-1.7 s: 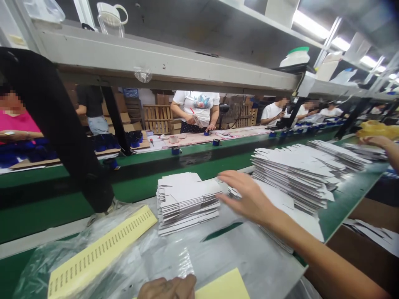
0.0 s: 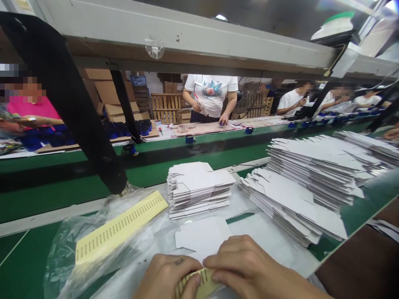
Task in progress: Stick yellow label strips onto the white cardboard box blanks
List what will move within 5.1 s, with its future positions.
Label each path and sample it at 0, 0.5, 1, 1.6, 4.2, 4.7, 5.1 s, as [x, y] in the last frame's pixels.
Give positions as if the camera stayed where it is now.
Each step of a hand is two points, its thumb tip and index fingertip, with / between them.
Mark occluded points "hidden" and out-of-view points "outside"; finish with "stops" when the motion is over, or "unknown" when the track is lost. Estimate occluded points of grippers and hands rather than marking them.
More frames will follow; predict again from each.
white cardboard box blank: [199, 178] [199, 178] [199, 178] [199, 178] [197, 173] [206, 249] [202, 236]
right hand: [214, 270]/[204, 275] [209, 271]/[202, 278] [194, 228]/[193, 236] [193, 233]/[190, 239] [219, 179]/[208, 181] [248, 275]/[238, 272] [206, 266]/[195, 270]

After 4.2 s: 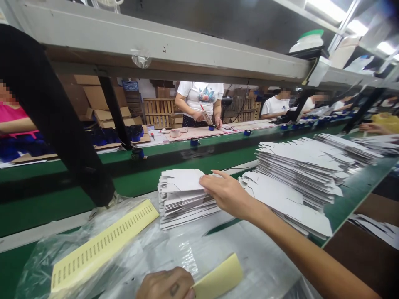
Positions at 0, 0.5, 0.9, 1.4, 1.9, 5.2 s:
yellow label sheet: hidden hidden [187, 298] outside outside [191, 280]
white cardboard box blank: [188, 180] [199, 261] [279, 202] stops
right hand: [210, 186]/[199, 187] [240, 286]/[230, 283] [197, 281]/[185, 287] [201, 286]/[187, 291] [187, 240]/[184, 248] unknown

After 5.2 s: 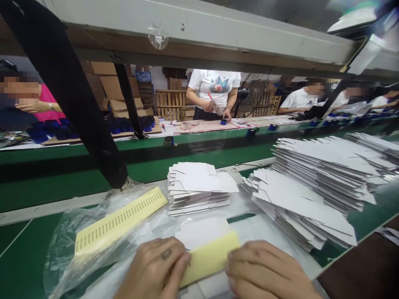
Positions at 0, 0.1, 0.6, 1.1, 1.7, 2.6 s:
yellow label sheet: [196, 263] [199, 280] [192, 276] [204, 279] stops
left hand: [184, 252]/[188, 265] [191, 260]/[197, 266] [187, 256]/[194, 266] [188, 263]/[195, 274] [189, 267]/[196, 271] [189, 267]/[197, 271]

